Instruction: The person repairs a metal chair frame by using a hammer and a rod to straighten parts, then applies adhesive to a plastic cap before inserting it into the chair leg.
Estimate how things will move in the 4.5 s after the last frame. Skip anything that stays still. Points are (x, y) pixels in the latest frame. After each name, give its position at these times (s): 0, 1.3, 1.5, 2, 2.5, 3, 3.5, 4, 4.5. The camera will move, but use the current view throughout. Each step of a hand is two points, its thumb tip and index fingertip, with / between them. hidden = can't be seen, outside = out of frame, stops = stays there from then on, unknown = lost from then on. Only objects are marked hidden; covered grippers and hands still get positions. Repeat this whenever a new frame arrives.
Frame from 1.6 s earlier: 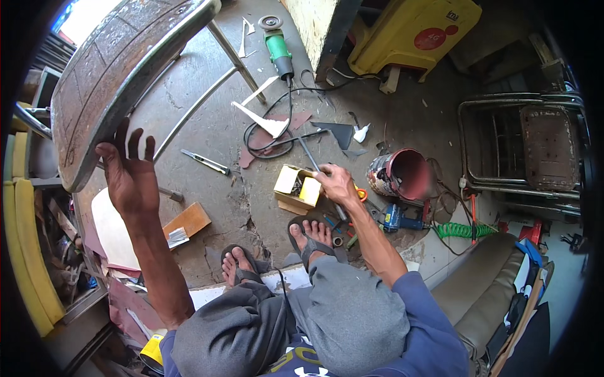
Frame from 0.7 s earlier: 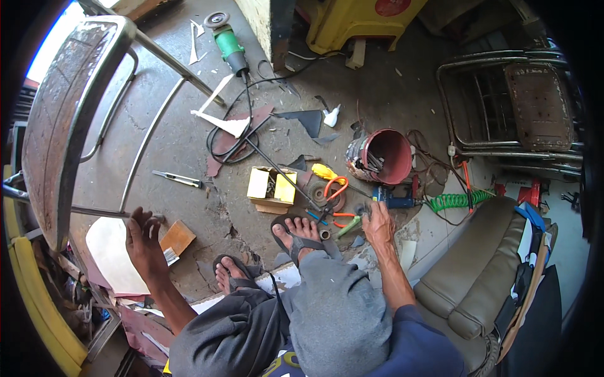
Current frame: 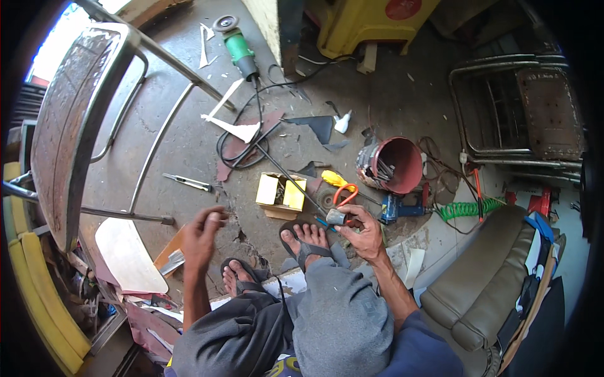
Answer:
rusty metal folding chair: (75, 123) (88, 119) (48, 113) (44, 118) (45, 123) (42, 122) (42, 104) (33, 125) (42, 137)
gray plastic leg cap: (336, 218) (250, 124) (242, 126) (233, 123) (228, 129) (220, 132) (211, 131) (212, 126) (217, 132)
small white glue bottle: (343, 123) (343, 123) (343, 123) (343, 123) (343, 123) (343, 123) (343, 123) (317, 114) (222, 122)
left hand: (218, 215)/(224, 207) (168, 135)/(164, 144) (148, 135)/(143, 143) (147, 137)/(143, 147) (147, 144)/(143, 154) (143, 149)/(139, 157) (131, 144)/(128, 152) (132, 140)/(129, 147) (147, 144)/(144, 152)
right hand: (338, 230)/(341, 209) (240, 138)/(242, 124) (236, 134)/(240, 122) (223, 129)/(226, 120) (221, 135)/(221, 123) (216, 134)/(214, 129) (285, 129)/(289, 116) (310, 124)/(316, 122) (216, 125)/(223, 117)

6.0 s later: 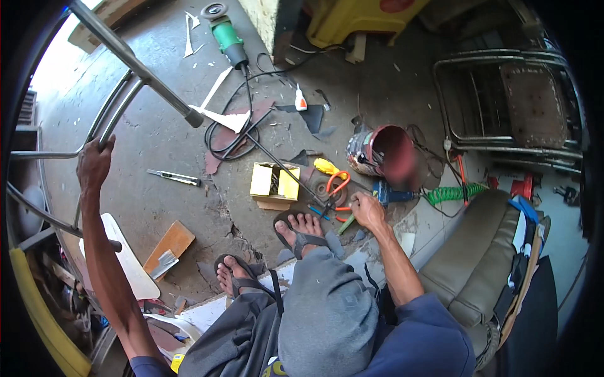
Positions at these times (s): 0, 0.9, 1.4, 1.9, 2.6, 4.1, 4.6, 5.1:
rusty metal folding chair: (61, 94) hidden hidden hidden (65, 110) (51, 105) stops
gray plastic leg cap: (194, 119) (192, 114) (194, 112) (192, 111) (206, 98) (204, 75) stops
green-handled pliers: (348, 222) (357, 224) (302, 178) (216, 109) (317, 125) (325, 113) stops
tapered white scrap strip: (227, 120) (227, 120) (227, 120) (227, 120) (227, 120) (271, 124) (276, 136) (296, 139)
left hand: (112, 136)/(104, 146) (110, 128)/(103, 140) (112, 127)/(107, 139) (114, 129)/(110, 136) (146, 130)/(146, 129) (151, 204)/(144, 198) (151, 192)/(147, 190) (154, 185)/(150, 191)
right hand: (352, 199)/(353, 196) (353, 230)/(372, 215) (264, 146)/(270, 139) (233, 114)/(236, 104) (317, 146)/(332, 124) (288, 139)/(283, 127) (296, 151)/(293, 141) (309, 153)/(308, 144)

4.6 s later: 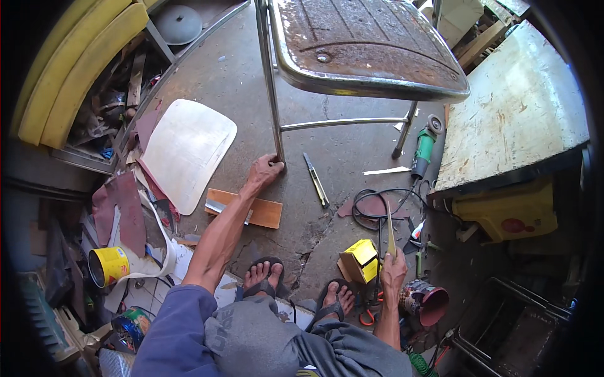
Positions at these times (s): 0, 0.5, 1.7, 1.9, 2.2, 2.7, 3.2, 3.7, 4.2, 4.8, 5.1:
tapered white scrap strip: (391, 236) (398, 249) (396, 271) (397, 272) (393, 270) (397, 272) stops
white plastic square: hidden hidden hidden hidden hidden hidden (422, 308) (421, 309) (428, 313) (328, 266) (297, 265)
left hand: (283, 164)/(278, 158) (289, 164)/(277, 160) (278, 168)/(273, 164) (280, 169)/(276, 165) (279, 169)/(273, 164) (275, 160)/(269, 165) (272, 150)/(259, 160) (234, 174)/(226, 177) (262, 207)/(258, 205) (323, 257)/(325, 249) (295, 242)/(296, 237)
right hand: (391, 255)/(393, 248) (395, 264)/(398, 258) (387, 285)/(396, 280) (388, 288)/(396, 283) (385, 286)/(393, 282) (384, 292)/(396, 287) (406, 345)/(404, 343) (416, 318)/(423, 315) (424, 324)/(424, 324) (355, 271)/(357, 263) (355, 275)/(358, 267)

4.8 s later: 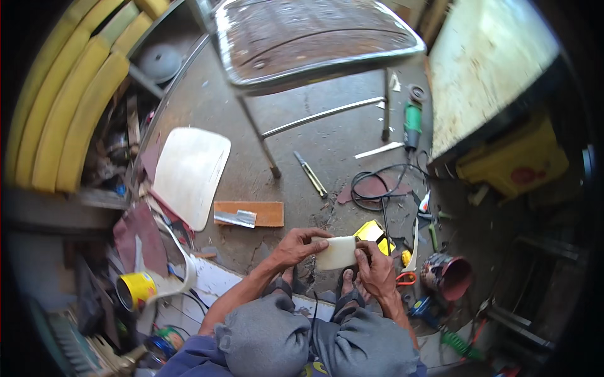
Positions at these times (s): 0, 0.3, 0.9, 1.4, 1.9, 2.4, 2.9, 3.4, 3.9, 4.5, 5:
rusty metal folding chair: (316, 42) (316, 42) (316, 42) (312, 44) (285, 26) (290, 24) stops
white plastic square: (336, 253) (309, 258) stops
utility knife: (311, 174) (311, 174) (311, 174) (311, 174) (311, 174) (315, 166) (367, 150) (407, 145) (419, 236) (383, 195) (434, 232)
left hand: (326, 244)/(330, 237) (300, 234)/(302, 231) (242, 113)/(251, 113) (220, 95)/(244, 97) (256, 98)/(271, 97) (273, 211)/(281, 213) (239, 250)/(250, 245) (283, 371)/(317, 341) (300, 358)/(329, 331) (306, 358)/(335, 328) (314, 268)/(316, 249)
right hand: (361, 253)/(363, 246) (365, 259)/(368, 250) (377, 257)/(377, 247) (364, 53)/(371, 64) (382, 74)/(377, 88) (342, 159)/(327, 151) (367, 165)/(369, 161) (398, 149)/(390, 151) (416, 246)/(409, 248) (382, 210)/(385, 205) (374, 254)/(400, 225)

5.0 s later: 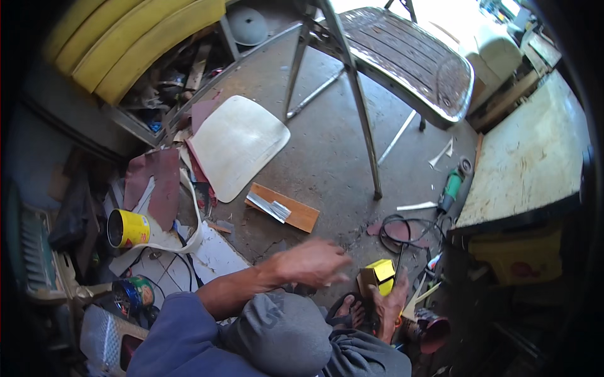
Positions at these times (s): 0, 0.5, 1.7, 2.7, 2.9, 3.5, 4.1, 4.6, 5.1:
small white glue bottle: (434, 262) (434, 262) (437, 254) (456, 268) stops
orange wooden board: (282, 207) (284, 209) (341, 233) (343, 233) (346, 232) (340, 232) (341, 231) (349, 237) (345, 233)
silver staple strips: (269, 206) (277, 212) (334, 237) (337, 237) (340, 237) (332, 236) (330, 235) (339, 241) (333, 236)
small yellow cardboard box: (377, 278) (384, 284) (390, 297) stops
white electrical cable: hidden hidden (467, 245) (467, 245) (467, 245) (467, 245) (475, 243) (492, 299) (489, 283)
left hand: (339, 283)/(344, 267) (266, 221)/(286, 192) (300, 244)/(306, 223) (313, 247)/(321, 230) (316, 248)/(325, 231) (298, 245)/(304, 229) (301, 245)/(306, 230) (311, 246)/(316, 233) (309, 238)/(316, 222)
right hand: (378, 289)/(410, 271) (376, 298)/(410, 282) (435, 259)/(438, 256) (398, 316)/(397, 314) (384, 310)/(382, 308) (447, 258)/(446, 258) (481, 237)/(480, 242) (501, 323)/(501, 320) (436, 339)/(437, 336)

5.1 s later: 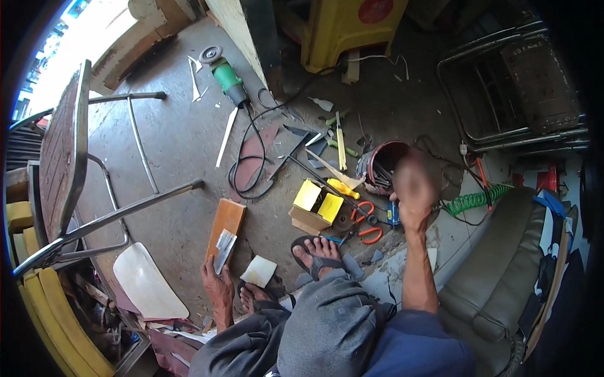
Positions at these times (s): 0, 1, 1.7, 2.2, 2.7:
white plastic square: (259, 271) (257, 275) (271, 215) stops
left hand: (224, 267)/(211, 256) (230, 260)/(214, 254) (229, 238)/(224, 234) (193, 260)/(189, 252) (191, 289)/(189, 283)
right hand: (401, 174)/(399, 168) (274, 262)/(255, 257) (317, 240)/(317, 231) (444, 206)/(445, 205) (475, 188)/(481, 183)

